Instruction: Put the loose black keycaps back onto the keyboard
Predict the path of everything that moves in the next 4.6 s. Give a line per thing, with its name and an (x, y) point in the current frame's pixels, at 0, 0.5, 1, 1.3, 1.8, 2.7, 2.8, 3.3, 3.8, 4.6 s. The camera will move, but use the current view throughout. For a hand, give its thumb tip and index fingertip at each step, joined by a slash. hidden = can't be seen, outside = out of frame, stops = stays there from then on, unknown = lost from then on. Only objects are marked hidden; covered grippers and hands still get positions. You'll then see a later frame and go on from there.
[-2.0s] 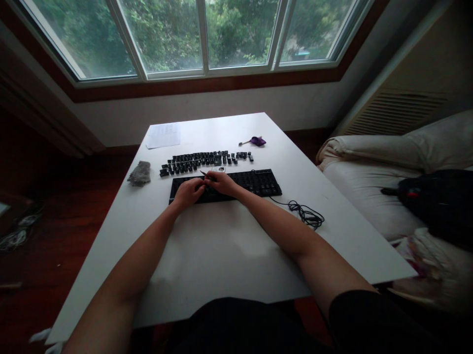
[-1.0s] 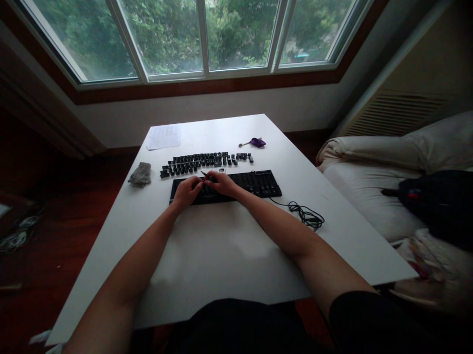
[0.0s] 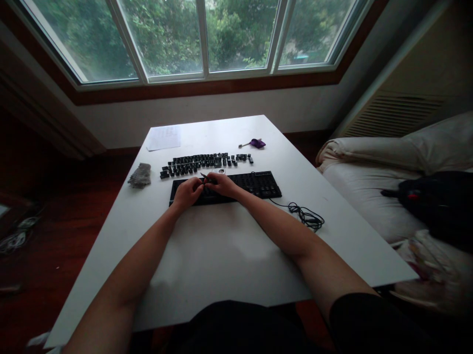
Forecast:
thin keycap puller: (205, 177) (205, 175) (205, 176) (205, 177) (206, 181) (205, 168) (203, 166) (201, 166) (210, 154) (217, 178)
black keycap: (202, 181) (202, 181) (203, 182) (203, 182) (203, 183) (203, 170) stops
right hand: (207, 186)/(206, 184) (205, 184)/(206, 183) (206, 183)/(207, 184) (205, 186)/(207, 184) (205, 187)/(205, 182) (204, 171)/(205, 168) (203, 169)/(203, 167) (200, 170)/(200, 167) (208, 157)/(207, 166) (212, 181)/(213, 182)

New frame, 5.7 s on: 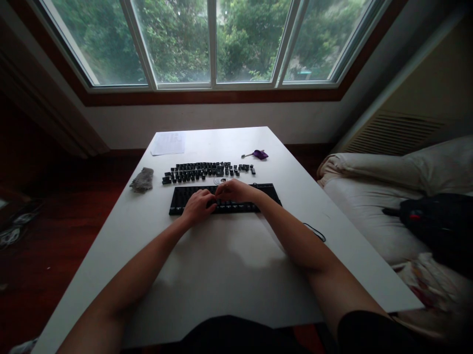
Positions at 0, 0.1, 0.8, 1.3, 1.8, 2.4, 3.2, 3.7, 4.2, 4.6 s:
black keycap: hidden hidden (213, 188) (206, 187) stops
left hand: (215, 205)/(217, 201) (217, 206)/(218, 202) (213, 195)/(214, 192) (205, 189)/(205, 186) (206, 190)/(206, 185) (207, 191)/(206, 186) (203, 190)/(204, 184) (200, 187)/(202, 185) (202, 189)/(203, 184) (205, 191)/(203, 186)
right hand: (218, 198)/(216, 199) (220, 198)/(217, 198) (217, 182)/(217, 183) (210, 186)/(207, 185) (212, 186)/(209, 185) (212, 186)/(209, 186) (216, 182)/(213, 184) (220, 182)/(216, 184) (226, 176)/(221, 183) (209, 189)/(209, 189)

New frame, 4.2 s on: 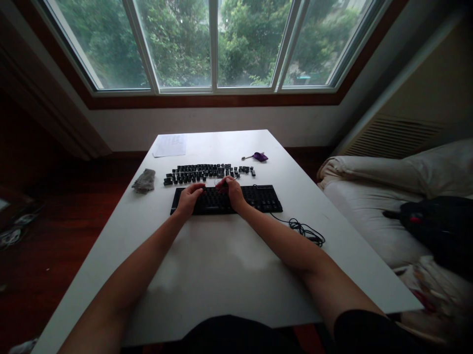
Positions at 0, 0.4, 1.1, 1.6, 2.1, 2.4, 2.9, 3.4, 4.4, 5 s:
thin keycap puller: (222, 183) (213, 187) (210, 186) (211, 177) (207, 175) (210, 172) (224, 177) (220, 183) (231, 188) (228, 184)
black keycap: (204, 187) (207, 189) (205, 189) (207, 176) (203, 175) stops
left hand: (203, 189)/(204, 185) (206, 191)/(205, 186) (205, 191)/(205, 189) (214, 203)/(218, 200) (214, 203)/(216, 200) (217, 207)/(216, 200) (217, 207)/(213, 197) (216, 207)/(214, 197) (217, 207)/(213, 198) (215, 199)/(215, 195)
right hand: (227, 177)/(222, 184) (210, 190)/(210, 190) (210, 190)/(210, 187) (209, 180)/(208, 176) (206, 179)/(205, 174) (207, 170)/(207, 174) (221, 177)/(221, 179) (217, 185)/(217, 186) (229, 187)/(229, 189) (227, 183)/(227, 184)

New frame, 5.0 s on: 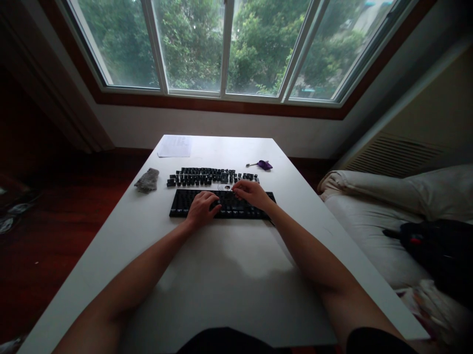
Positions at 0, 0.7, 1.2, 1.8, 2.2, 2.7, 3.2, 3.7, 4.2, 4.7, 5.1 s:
black keycap: hidden (223, 194) (225, 203) (227, 207) (225, 203) (214, 184) (216, 181) (215, 180) hidden hidden hidden
left hand: (220, 206)/(220, 201) (218, 204)/(220, 195) (221, 211)/(226, 206) (226, 214)/(228, 209) (224, 209)/(225, 204) (215, 188)/(217, 184) (218, 184)/(218, 182) (215, 184)/(216, 181) (221, 189)/(221, 187) (223, 205)/(227, 199) (223, 204)/(226, 199)

